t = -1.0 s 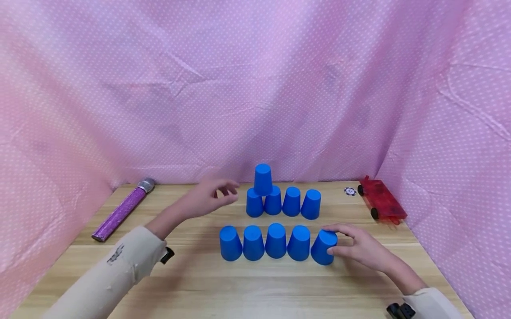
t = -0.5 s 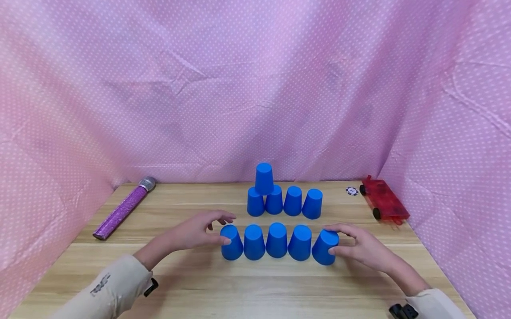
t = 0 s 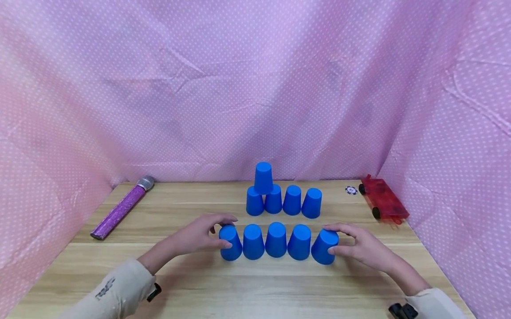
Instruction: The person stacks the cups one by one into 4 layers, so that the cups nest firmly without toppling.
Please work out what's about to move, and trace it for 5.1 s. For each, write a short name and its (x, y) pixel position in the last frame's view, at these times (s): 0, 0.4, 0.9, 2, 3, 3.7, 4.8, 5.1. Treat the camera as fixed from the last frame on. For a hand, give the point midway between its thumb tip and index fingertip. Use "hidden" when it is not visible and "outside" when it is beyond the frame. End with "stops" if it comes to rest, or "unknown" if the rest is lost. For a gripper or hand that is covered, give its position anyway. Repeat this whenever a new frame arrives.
blue plastic cup: (325, 247) (325, 247) (325, 247) (324, 221) (308, 183) stops
right hand: (326, 240) (326, 241) (326, 240) (325, 215) (309, 175) (307, 172) stops

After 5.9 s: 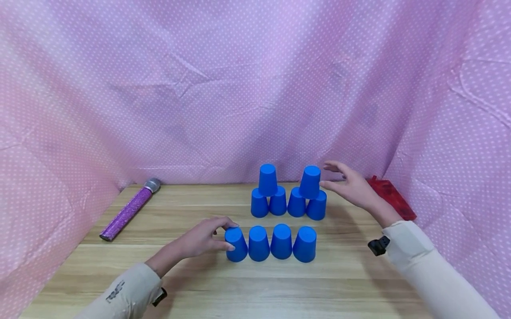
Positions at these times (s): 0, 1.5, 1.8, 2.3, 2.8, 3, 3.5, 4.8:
blue plastic cup: (236, 245) (236, 245) (236, 245) (236, 245) (236, 245) (235, 245) (231, 233) (282, 172)
left hand: (233, 240) (234, 239) (234, 240) (234, 240) (234, 239) (234, 240) (228, 226) (278, 163)
right hand: (324, 174) (306, 238) stops

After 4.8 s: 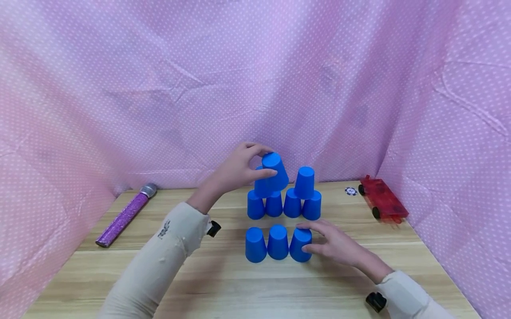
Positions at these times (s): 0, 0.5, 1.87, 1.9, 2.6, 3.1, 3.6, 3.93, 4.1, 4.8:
blue plastic cup: (275, 172) (283, 171) (285, 179) stops
left hand: (272, 163) (282, 162) (286, 170) (286, 170) (287, 172) (287, 170) (286, 170) (287, 168) (287, 164) (256, 221)

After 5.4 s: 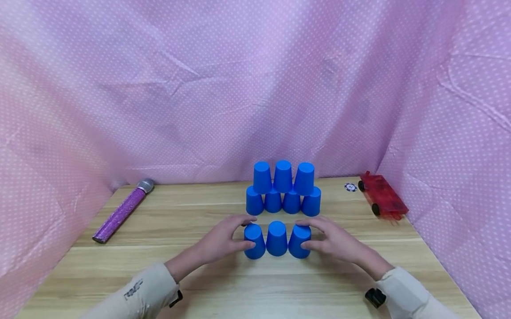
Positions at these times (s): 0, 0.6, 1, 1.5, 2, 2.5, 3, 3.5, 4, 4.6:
blue plastic cup: (300, 241) (300, 241) (300, 241) (300, 241) (300, 241) (303, 232) (307, 197) (311, 158) (306, 146) (298, 150)

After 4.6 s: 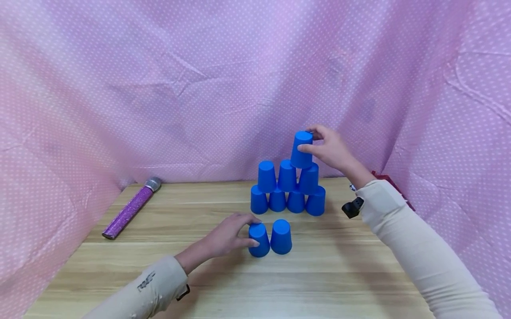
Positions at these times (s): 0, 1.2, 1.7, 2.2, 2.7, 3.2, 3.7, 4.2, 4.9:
blue plastic cup: (259, 240) (259, 240) (259, 240) (259, 240) (259, 240) (259, 240) (259, 240) (254, 215) (266, 155)
right hand: (302, 138) (300, 140) (302, 137) (305, 155) (286, 220) (278, 233) stops

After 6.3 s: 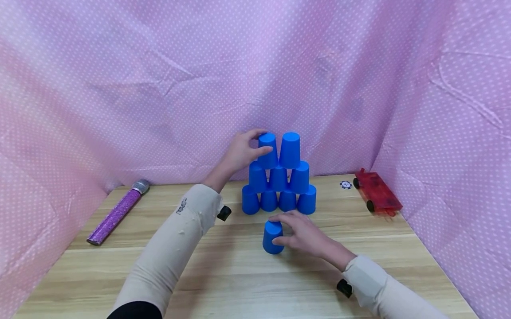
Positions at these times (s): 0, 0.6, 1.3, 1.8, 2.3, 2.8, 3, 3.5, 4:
blue plastic cup: (273, 237) (273, 237) (273, 237) (273, 237) (273, 237) (273, 239) (275, 236) (287, 216) (302, 176)
left hand: (267, 139) (266, 139) (242, 157) (245, 194) (246, 202) stops

